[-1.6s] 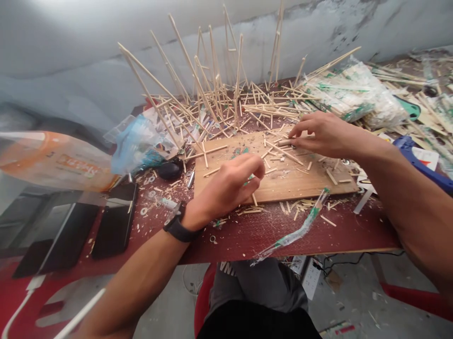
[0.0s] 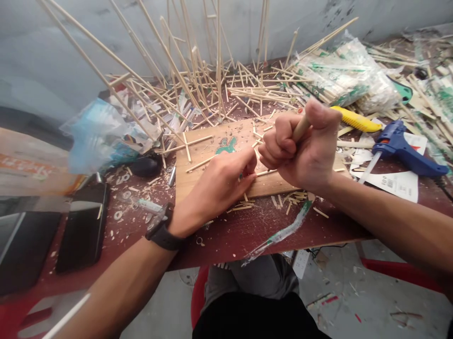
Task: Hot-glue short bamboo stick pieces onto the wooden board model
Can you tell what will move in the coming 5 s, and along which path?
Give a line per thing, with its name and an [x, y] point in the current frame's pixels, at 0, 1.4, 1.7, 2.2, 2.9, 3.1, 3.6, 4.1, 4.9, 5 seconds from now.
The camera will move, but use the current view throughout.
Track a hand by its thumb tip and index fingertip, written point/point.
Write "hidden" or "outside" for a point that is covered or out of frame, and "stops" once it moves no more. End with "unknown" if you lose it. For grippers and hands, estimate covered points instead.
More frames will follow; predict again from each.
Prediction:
wooden-handled carving knife: [300, 128] hidden hidden [330, 116] [319, 130] [316, 132] [312, 138] stops
short bamboo stick piece: hidden hidden hidden hidden hidden hidden [250, 162] [229, 157] [232, 176] [231, 176]
short bamboo stick piece: [266, 172] hidden hidden [275, 165] [266, 159] [266, 159] [255, 162] [250, 167] [243, 174] [243, 174]
left hand: [247, 171]/[249, 175] [314, 98]/[323, 89] [307, 92]/[326, 80] [259, 174]/[252, 175] [239, 160]/[246, 158] [241, 159]/[243, 156] [251, 162]/[239, 175] [235, 160]/[228, 168] [225, 173]/[226, 178] [226, 173]/[226, 177]
right hand: [335, 58]/[294, 150] [258, 103]/[261, 133] unknown

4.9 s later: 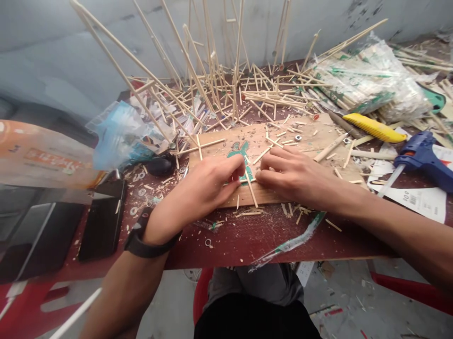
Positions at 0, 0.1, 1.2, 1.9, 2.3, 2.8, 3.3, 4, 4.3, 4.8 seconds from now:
longer bamboo stick: [251, 188] [251, 188] [251, 188] [251, 188] [254, 190] [257, 192] [256, 191] [259, 191] stops
short bamboo stick piece: [255, 180] [254, 180] [256, 180] hidden hidden hidden hidden [262, 180] [260, 181] [267, 178]
left hand: [237, 178]/[237, 183] [237, 178]/[238, 182] [237, 179]/[242, 179] [237, 181]/[242, 183] [241, 184]/[248, 186] [238, 177]/[246, 180] [241, 176]/[248, 181] [245, 179]/[249, 184] stops
right hand: [261, 181]/[262, 182] [260, 181]/[262, 182] [260, 178]/[260, 180] [258, 177]/[257, 180] [257, 179]/[259, 184] [256, 183]/[258, 180] [255, 193]/[256, 178] [272, 178]/[275, 184] [269, 184]/[267, 187] [266, 183]/[264, 186]

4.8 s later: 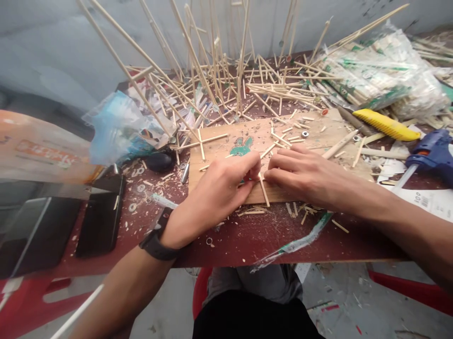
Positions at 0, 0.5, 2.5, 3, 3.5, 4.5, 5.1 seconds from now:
blue hot glue gun: [435, 155] [435, 155] [435, 155] [443, 157] outside [337, 144] [336, 148]
short bamboo stick piece: hidden [245, 184] hidden hidden hidden [249, 155] [251, 154]
short bamboo stick piece: [272, 174] [280, 169] stops
left hand: [249, 177]/[252, 183] [236, 159]/[229, 161] [240, 157]/[240, 154] [242, 159]/[244, 156] [239, 156]/[241, 150] [244, 158]/[239, 150] [244, 158]/[240, 149]
right hand: [271, 181]/[268, 184] [289, 155]/[286, 164] [432, 180]/outside [409, 179]/outside outside [298, 167]/[308, 166] [296, 168]/[304, 170]

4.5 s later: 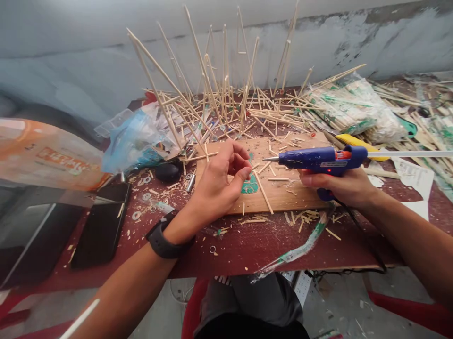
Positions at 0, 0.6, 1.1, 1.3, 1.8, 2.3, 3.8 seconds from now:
blue hot glue gun: [324, 161] [323, 164] [323, 165] [335, 156] [408, 167] [404, 176] [404, 176]
short bamboo stick piece: [254, 168] [256, 167] [257, 166] [254, 162] hidden hidden [260, 188]
left hand: [248, 170]/[245, 163] [248, 170]/[247, 162] [250, 170]/[246, 163] [248, 164]/[240, 156] [242, 185]/[249, 184] [246, 190]/[252, 189] [251, 185]/[255, 189]
right hand: [294, 179]/[302, 178] [292, 179]/[299, 182] [291, 180]/[296, 180] [301, 169]/[309, 169] [372, 178]/[410, 178] [403, 171]/[420, 164] [268, 209]/[257, 181]

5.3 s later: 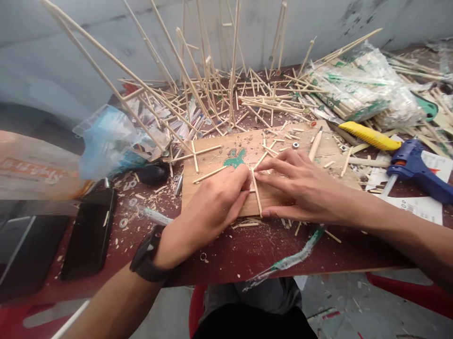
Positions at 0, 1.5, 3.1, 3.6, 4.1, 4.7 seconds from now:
blue hot glue gun: [416, 168] [416, 168] [416, 168] outside outside outside
longer bamboo stick: [257, 193] [269, 182] stops
left hand: [244, 189]/[246, 194] [232, 181]/[234, 182] [229, 175]/[228, 174] [244, 187]/[243, 187] [269, 182]/[277, 185] [269, 181]/[284, 182]
right hand: [261, 212]/[251, 179] [273, 183]/[272, 188] unknown

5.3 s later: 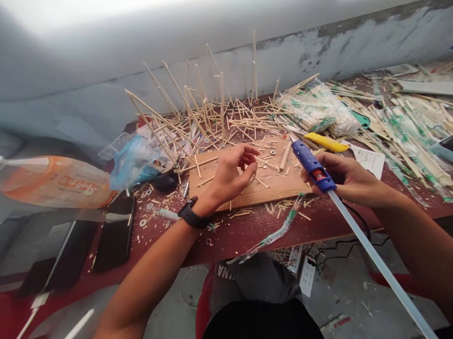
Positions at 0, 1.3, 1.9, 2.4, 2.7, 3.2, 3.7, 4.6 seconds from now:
blue hot glue gun: [313, 167] [277, 179] [291, 173] [287, 155] [288, 173] [293, 177] stops
short bamboo stick piece: [250, 166] [256, 162] [238, 147] [229, 161] [230, 164] [232, 166] [232, 166] [230, 163]
left hand: [253, 164]/[258, 158] [253, 165]/[257, 161] [238, 152]/[239, 149] [227, 157]/[222, 155] [227, 159]/[223, 158] [229, 163]/[226, 161] [230, 163]/[228, 161] [226, 161]/[223, 159]
right hand: [304, 190]/[312, 178] [272, 201]/[275, 189] [283, 198]/[278, 184] [278, 174]/[271, 173] [273, 187]/[277, 186] [270, 188]/[279, 190] [271, 189]/[275, 192] [272, 190]/[281, 193]

